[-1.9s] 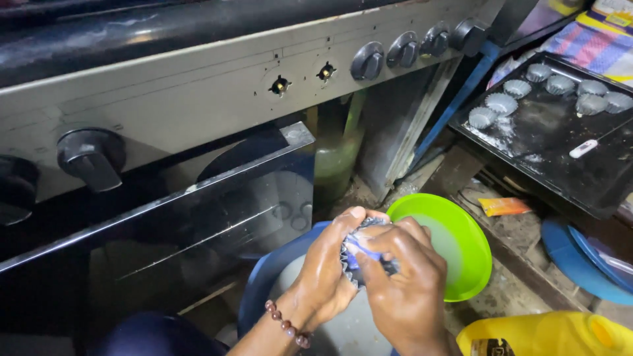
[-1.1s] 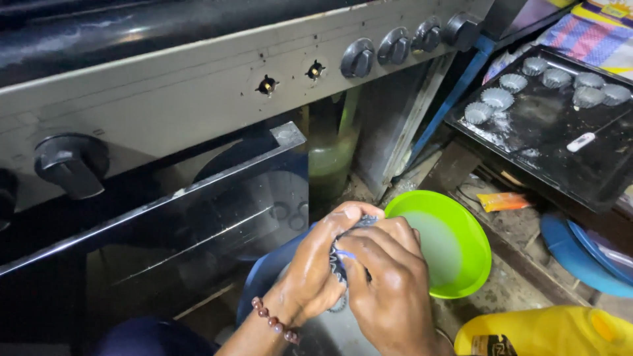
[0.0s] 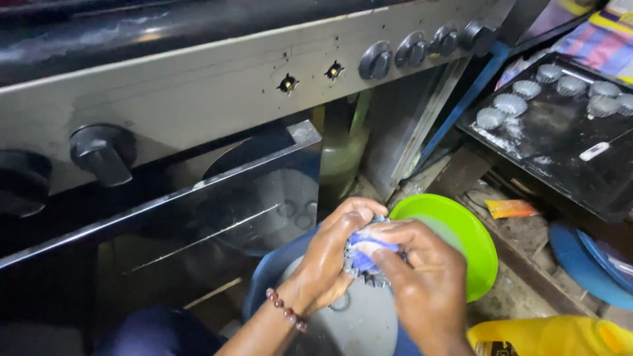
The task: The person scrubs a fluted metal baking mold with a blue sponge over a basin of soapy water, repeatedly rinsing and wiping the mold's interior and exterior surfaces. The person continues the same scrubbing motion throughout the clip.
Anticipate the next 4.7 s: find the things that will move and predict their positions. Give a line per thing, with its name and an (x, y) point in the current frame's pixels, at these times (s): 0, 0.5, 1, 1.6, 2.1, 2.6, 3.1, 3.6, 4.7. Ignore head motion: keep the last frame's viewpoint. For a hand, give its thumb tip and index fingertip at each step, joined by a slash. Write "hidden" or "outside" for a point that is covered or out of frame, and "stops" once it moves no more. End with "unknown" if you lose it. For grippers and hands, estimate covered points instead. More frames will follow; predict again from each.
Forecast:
fluted metal baking mold: (368, 253) (359, 253) (368, 250) (369, 258) (371, 257) (374, 259) (368, 251) (370, 242) (350, 231)
blue sponge: (370, 252) (363, 247) (380, 250) (379, 249) (379, 246) (384, 250) (390, 236) (409, 216) (419, 214)
left hand: (369, 214)/(381, 215) (356, 199)/(379, 226) (362, 208)/(397, 226) (369, 223)/(397, 234) (372, 223)/(395, 226) (376, 221)/(394, 222) (355, 204)/(388, 227) (346, 191)/(390, 228) (335, 192)/(364, 200)
right hand: (370, 247)/(374, 244) (370, 248)/(362, 229) (373, 243)/(366, 240) (374, 244)/(376, 248) (375, 247)/(380, 245) (381, 244)/(392, 248) (394, 236)/(401, 223) (424, 220)/(431, 217) (447, 218)/(463, 208)

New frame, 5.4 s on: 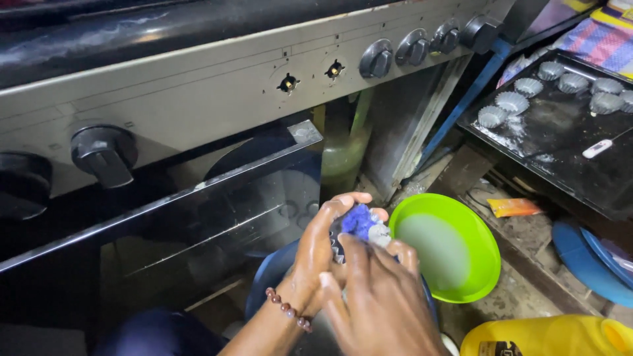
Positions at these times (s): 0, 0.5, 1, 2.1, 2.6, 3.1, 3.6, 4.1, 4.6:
blue sponge: (360, 222) (356, 229) (358, 236) (374, 253) (369, 250) (363, 244) (363, 250) (362, 255) (350, 247)
left hand: (352, 199)/(365, 201) (340, 184)/(380, 205) (351, 197)/(382, 209) (370, 207)/(394, 218) (366, 209)/(391, 215) (357, 204)/(383, 209) (363, 209)/(387, 217) (363, 208)/(386, 216) (359, 208)/(383, 215)
right hand: (325, 280)/(343, 239) (366, 275)/(346, 241) (368, 266)/(345, 232) (364, 238)/(358, 248) (363, 241)/(359, 242) (381, 235)/(378, 232) (351, 247)/(349, 249) (350, 246)/(349, 247) (356, 255)/(343, 248)

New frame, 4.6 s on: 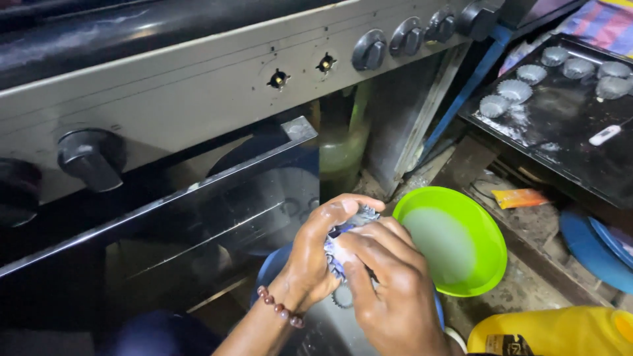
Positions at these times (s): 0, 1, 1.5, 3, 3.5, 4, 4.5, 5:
blue sponge: (342, 245) (336, 234) (332, 236) (342, 239) (345, 239) (336, 248) (349, 256) (349, 254)
left hand: (353, 205)/(378, 211) (348, 200)/(370, 208) (345, 201)/(368, 206) (342, 188)/(366, 197) (353, 198)/(366, 209) (361, 203)/(362, 219) (366, 219)/(379, 212) (364, 219)/(382, 211)
right hand: (348, 253)/(336, 246) (341, 255)/(331, 251) (341, 255)/(329, 250) (360, 239)/(348, 235) (339, 264)/(324, 257) (346, 256)/(338, 265) (345, 252)/(350, 261) (346, 261)/(354, 268)

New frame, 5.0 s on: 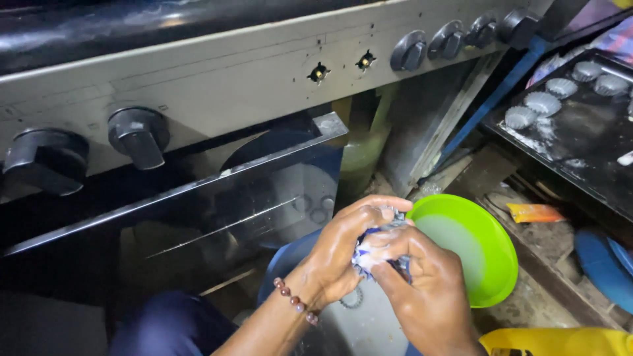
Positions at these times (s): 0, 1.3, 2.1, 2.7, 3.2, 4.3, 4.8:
fluted metal baking mold: (380, 247) (399, 228) (412, 229) (410, 232) (411, 236) (390, 225) (378, 216)
blue sponge: (374, 251) (420, 242) (422, 243) (423, 243) (412, 228) (399, 220) (381, 211)
left hand: (391, 217)/(409, 210) (409, 250)/(422, 194) (416, 254)/(429, 198) (421, 257)/(435, 203) (403, 237)/(420, 191) (377, 192)/(411, 197) (360, 191)/(385, 190)
right hand: (371, 257)/(379, 265) (413, 228)/(406, 218) (416, 237)/(407, 241) (413, 241)/(413, 241) (426, 225)/(428, 217) (399, 237)/(391, 231) (329, 260)/(366, 229)

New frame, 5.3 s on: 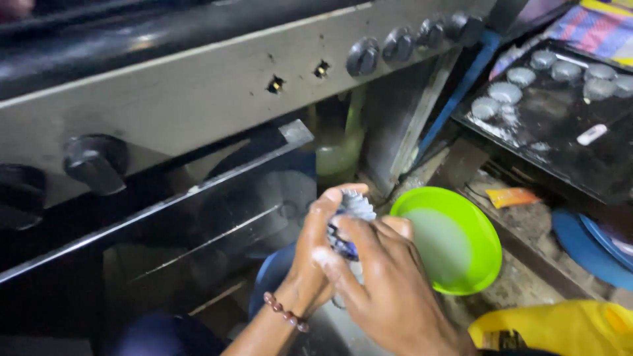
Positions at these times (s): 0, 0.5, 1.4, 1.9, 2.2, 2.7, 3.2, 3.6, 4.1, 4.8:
fluted metal baking mold: (351, 222) (346, 227) (342, 223) (355, 222) (349, 221) (349, 236) (348, 238) (345, 234) (347, 238) (348, 241)
blue sponge: (344, 240) (344, 242) (379, 241) (349, 257) (339, 267) (360, 266) (364, 267) (366, 258) (356, 262) (360, 253)
left hand: (333, 194)/(362, 194) (330, 191)/(371, 196) (327, 190)/(357, 193) (359, 205)/(375, 191) (358, 208)/(373, 196) (354, 207)/(374, 200) (356, 209)/(372, 204) (349, 200)/(366, 205) (354, 200)/(365, 210) (358, 205)/(366, 214)
right hand: (322, 258)/(333, 225) (349, 269)/(334, 232) (392, 244)/(401, 219) (347, 236)/(351, 239) (341, 246)/(331, 254) (343, 274)/(333, 262) (343, 268)/(343, 251) (366, 255)/(354, 225) (346, 267)/(347, 237) (349, 253)/(345, 245)

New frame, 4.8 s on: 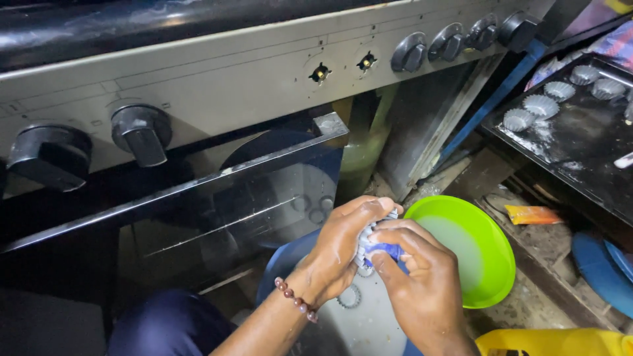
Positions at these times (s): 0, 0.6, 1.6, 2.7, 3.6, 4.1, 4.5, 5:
fluted metal baking mold: (374, 239) (376, 249) (377, 236) (360, 216) (371, 223) (354, 207) (360, 210) (362, 207)
blue sponge: (386, 253) (392, 253) (388, 250) (437, 213) (365, 237) (352, 212) (353, 203) (364, 206)
left hand: (388, 204)/(395, 215) (393, 218)/(404, 218) (394, 211)/(407, 210) (338, 170)/(382, 195) (374, 202)/(393, 202) (351, 178)/(376, 183) (353, 181)/(379, 187) (357, 178)/(382, 182)
right hand: (374, 252)/(371, 243) (377, 256)/(381, 252) (379, 246)/(383, 233) (451, 216)/(462, 201) (361, 267)/(354, 254) (362, 271)/(335, 232) (335, 266)/(352, 212) (336, 250)/(351, 213)

